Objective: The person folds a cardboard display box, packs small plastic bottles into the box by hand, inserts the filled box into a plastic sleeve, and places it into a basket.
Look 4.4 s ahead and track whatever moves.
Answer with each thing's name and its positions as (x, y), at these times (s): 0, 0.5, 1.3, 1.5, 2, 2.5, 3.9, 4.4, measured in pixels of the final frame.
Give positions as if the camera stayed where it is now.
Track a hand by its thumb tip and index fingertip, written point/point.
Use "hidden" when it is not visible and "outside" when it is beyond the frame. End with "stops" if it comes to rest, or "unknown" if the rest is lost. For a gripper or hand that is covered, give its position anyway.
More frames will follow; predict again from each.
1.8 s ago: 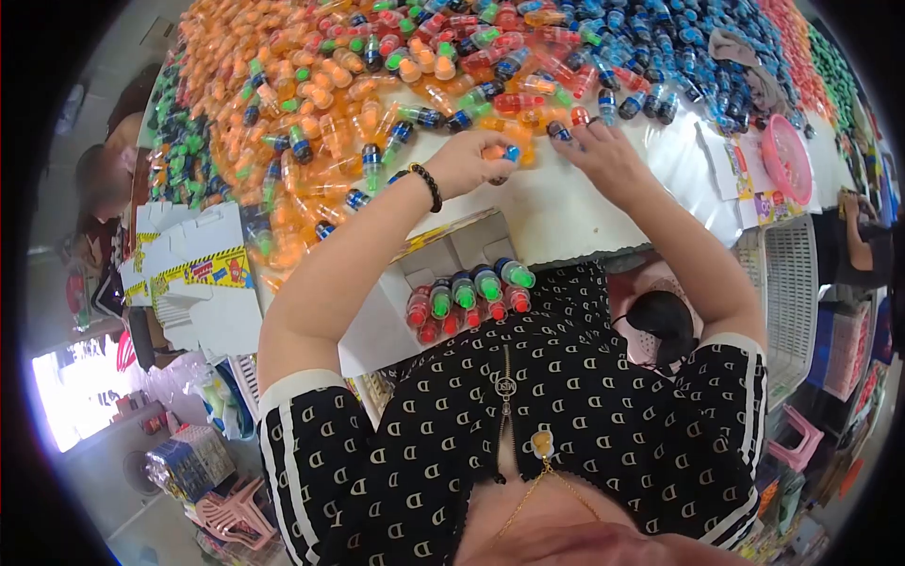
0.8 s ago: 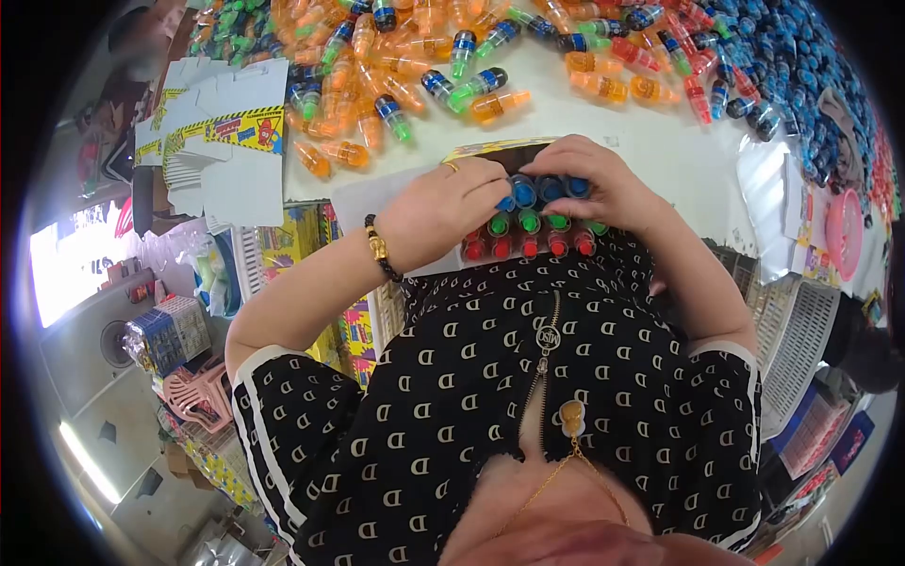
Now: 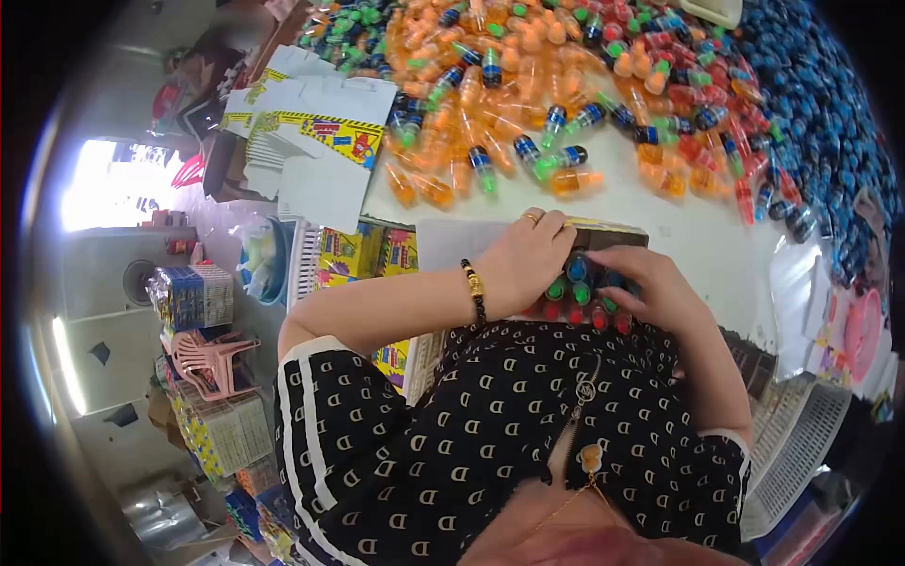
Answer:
bunch of small blue-capped bottles: (594, 273) (617, 271) (621, 268) (652, 269) stops
bunch of small orange bottles: hidden hidden hidden hidden hidden (593, 172) (630, 59) (603, 194)
bunch of small orange bottles: hidden hidden (711, 187) (711, 187) (711, 187) (718, 194) (670, 176) (687, 218)
left hand: (556, 269)/(570, 229) (543, 248)/(552, 215) (563, 228)/(567, 218) (558, 229)/(560, 220) (554, 224)/(558, 208) (585, 175)/(580, 157) (633, 61)/(616, 49) (609, 186)/(613, 158)
right hand: (612, 296)/(594, 260) (607, 288)/(597, 240) (601, 280)/(595, 250) (626, 263)/(617, 243) (649, 270)/(636, 256) (724, 201)/(735, 183) (680, 180)/(684, 164) (707, 227)/(708, 206)

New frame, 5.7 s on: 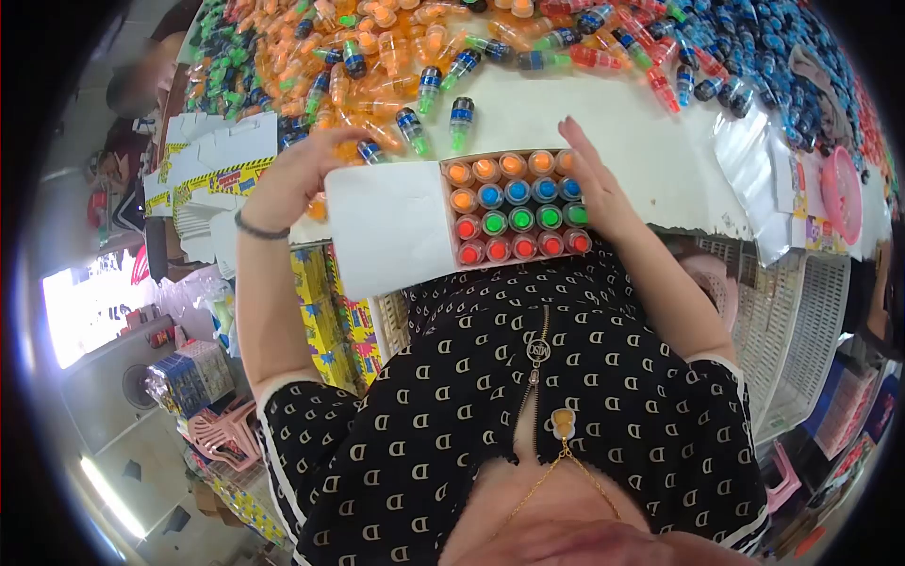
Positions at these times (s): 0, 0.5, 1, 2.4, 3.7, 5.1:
yellow cardboard display box: (512, 208) (535, 188) (523, 191) stops
clear plastic sleeve: (749, 173) (749, 173) (754, 168) (392, 35) (511, 85) (543, 77)
left hand: (339, 154)/(373, 143) (535, 231)/(549, 171) (513, 463)/(572, 413) (345, 10)/(321, 0) (446, 148)/(450, 137) (457, 145)/(460, 119)
right hand: (571, 158)/(568, 124) (752, 176)/(762, 174) (777, 151)/(775, 152) (438, 10)/outside (603, 159)/(598, 139) (602, 165)/(603, 153)

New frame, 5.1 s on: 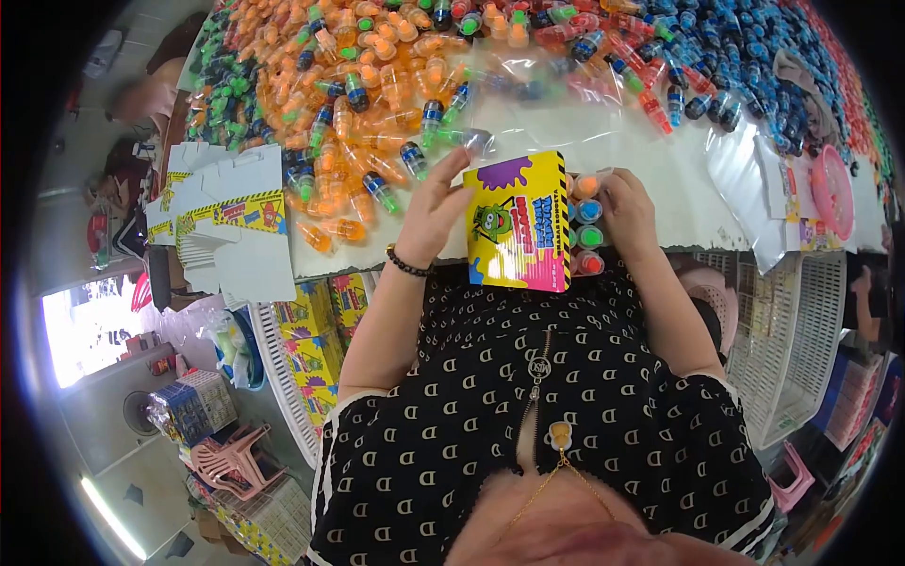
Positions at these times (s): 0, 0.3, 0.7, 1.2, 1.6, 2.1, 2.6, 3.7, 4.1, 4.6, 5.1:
yellow cardboard display box: (532, 224) (532, 224) (532, 224) (532, 224) (532, 224) (537, 255) (529, 256) (528, 247) (528, 247) (528, 247) (512, 231)
clear plastic sleeve: (544, 110) (532, 110) (535, 125) (465, 108) (519, 120) (524, 136) (530, 145) (528, 150) (527, 172) (525, 213) (512, 228)
left hand: (464, 179)/(465, 154) (470, 157)/(475, 154) (448, 177)/(451, 171) (450, 181)/(453, 176) (470, 192)/(463, 187) (469, 203)/(461, 206) (475, 231)/(467, 221) (460, 242)/(459, 229) (465, 253)/(465, 244) (460, 304)/(464, 293) (486, 312)/(471, 278)
right hand: (602, 191)/(601, 180) (606, 183)/(605, 172) (609, 161)/(610, 150) (587, 175)/(586, 162) (598, 194)/(597, 187) (594, 201)/(597, 187) (592, 205)/(593, 197) (607, 232)/(605, 216) (602, 253)/(600, 242) (606, 294)/(605, 287) (588, 269)/(594, 264)

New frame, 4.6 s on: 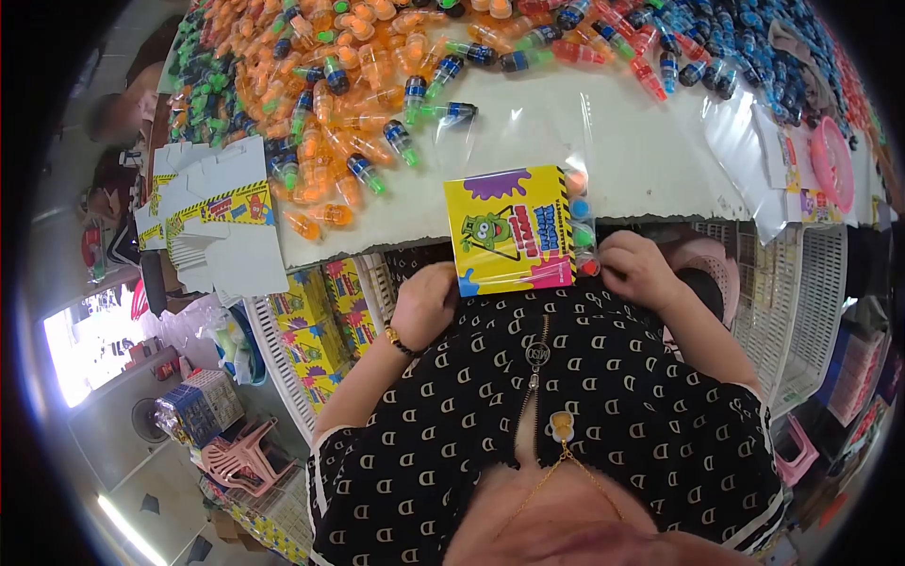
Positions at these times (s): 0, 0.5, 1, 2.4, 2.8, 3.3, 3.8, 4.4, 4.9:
yellow cardboard display box: (519, 231) (502, 205) (498, 162) (477, 160) (283, 366) (295, 413) (311, 385) (238, 454) (238, 454)
clear plastic sleeve: (515, 184) (502, 197) (503, 157) (484, 149) (291, 345) (288, 419) (308, 389) (238, 454) (238, 454)
yellow cardboard display box: (223, 215) (223, 215) (223, 215) (223, 215) (223, 215) (223, 215) (223, 215) (213, 205) (313, 163)
left hand: (454, 284)/(457, 272) (480, 290)/(463, 256) (488, 215)/(475, 168) (464, 154)/(454, 143) (341, 276)/(343, 246) (324, 372)/(333, 357) (348, 303)/(354, 304) (220, 194)/(228, 198) (404, 207)/(383, 199)
right hand: (605, 267)/(604, 260) (585, 241)/(591, 235) (600, 194)/(602, 179) (545, 157)/(561, 109) (526, 157)/(512, 113) (509, 154)/(496, 131) (511, 174)/(497, 159) (507, 177)/(494, 171) (484, 121)/(479, 78)

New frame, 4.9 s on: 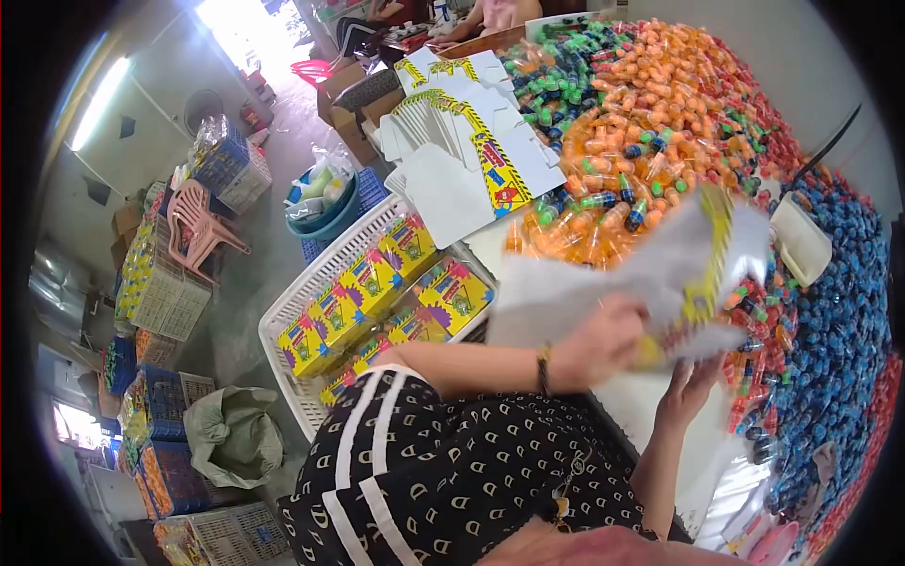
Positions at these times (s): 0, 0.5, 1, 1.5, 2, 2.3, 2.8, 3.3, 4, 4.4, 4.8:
yellow cardboard display box: (658, 290) (662, 391) (641, 395) (631, 406) (702, 429) (646, 401) (639, 406) (652, 398) (670, 398) (647, 403) (633, 410)
left hand: (634, 351)/(638, 337) (651, 355)/(650, 334) (621, 368)/(629, 328) (614, 379)/(623, 350) (662, 434)/(691, 393) (627, 359)/(656, 338) (627, 362)/(635, 347) outside outside (664, 387)/(669, 369) (664, 396)/(657, 386)
right hand: (692, 361)/(712, 343) (641, 412)/(640, 406) (680, 409)/(700, 388) (634, 416)/(658, 375) (644, 443)/(709, 399) (635, 435)/(674, 406) (612, 412)/(615, 387) (682, 410)/(682, 397) (764, 357)/(775, 344) (750, 336)/(762, 334) (739, 342)/(753, 331)

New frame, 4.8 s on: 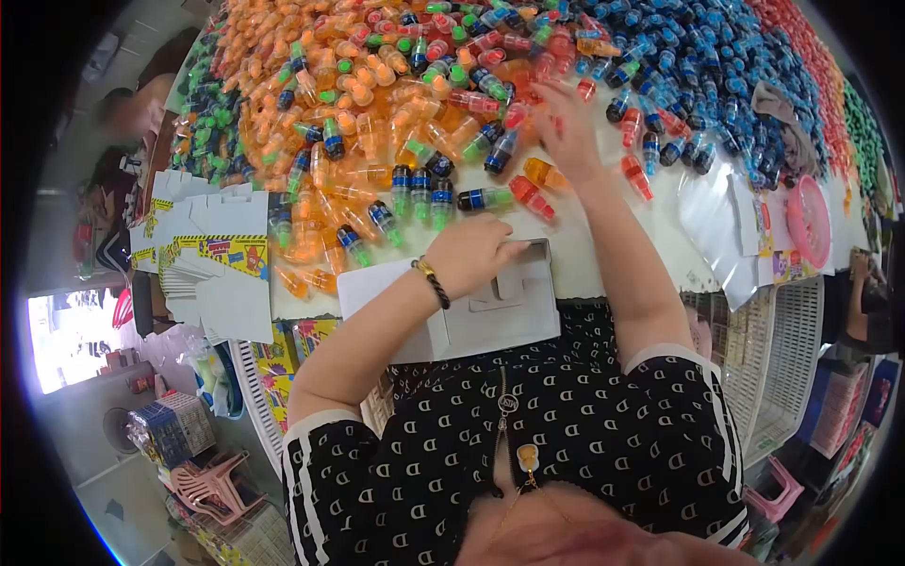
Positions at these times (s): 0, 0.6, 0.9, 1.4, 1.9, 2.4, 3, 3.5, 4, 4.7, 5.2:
bunch of small red bottles: (532, 198) (549, 210) (508, 130) (490, 135) (466, 142) (496, 342) (490, 341) (475, 341) stops
bunch of small red bottles: (632, 130) (632, 130) (687, 164) (643, 132) (629, 134) (513, 321) (515, 325) (535, 333) stops
bunch of dark green-capped bottles: hidden hidden (555, 156) (555, 156) (555, 156) (555, 156) (555, 156) (555, 156) (597, 153) (487, 198) (469, 197)
bunch of dark green-capped bottles: hidden hidden hidden hidden hidden hidden hidden hidden (501, 83) (402, 149) (424, 182)
left hand: (515, 247)/(501, 243) (540, 208)/(548, 198) (511, 141)/(507, 129) (482, 107)/(489, 99) (482, 167)/(473, 132) (489, 364)/(499, 343) (491, 331)/(508, 311) (499, 164)/(485, 152) (505, 96)/(488, 89) (413, 151)/(407, 148) (420, 204)/(422, 189)
right hand: (533, 114)/(535, 88) (563, 131)/(557, 113) (696, 140)/(692, 126) (647, 160)/(634, 144) (622, 130)/(608, 120) (535, 344)/(512, 336) (527, 360)/(511, 341) (581, 209)/(574, 185) (594, 146)/(603, 129) (478, 207)/(467, 189) (479, 214)/(457, 200)

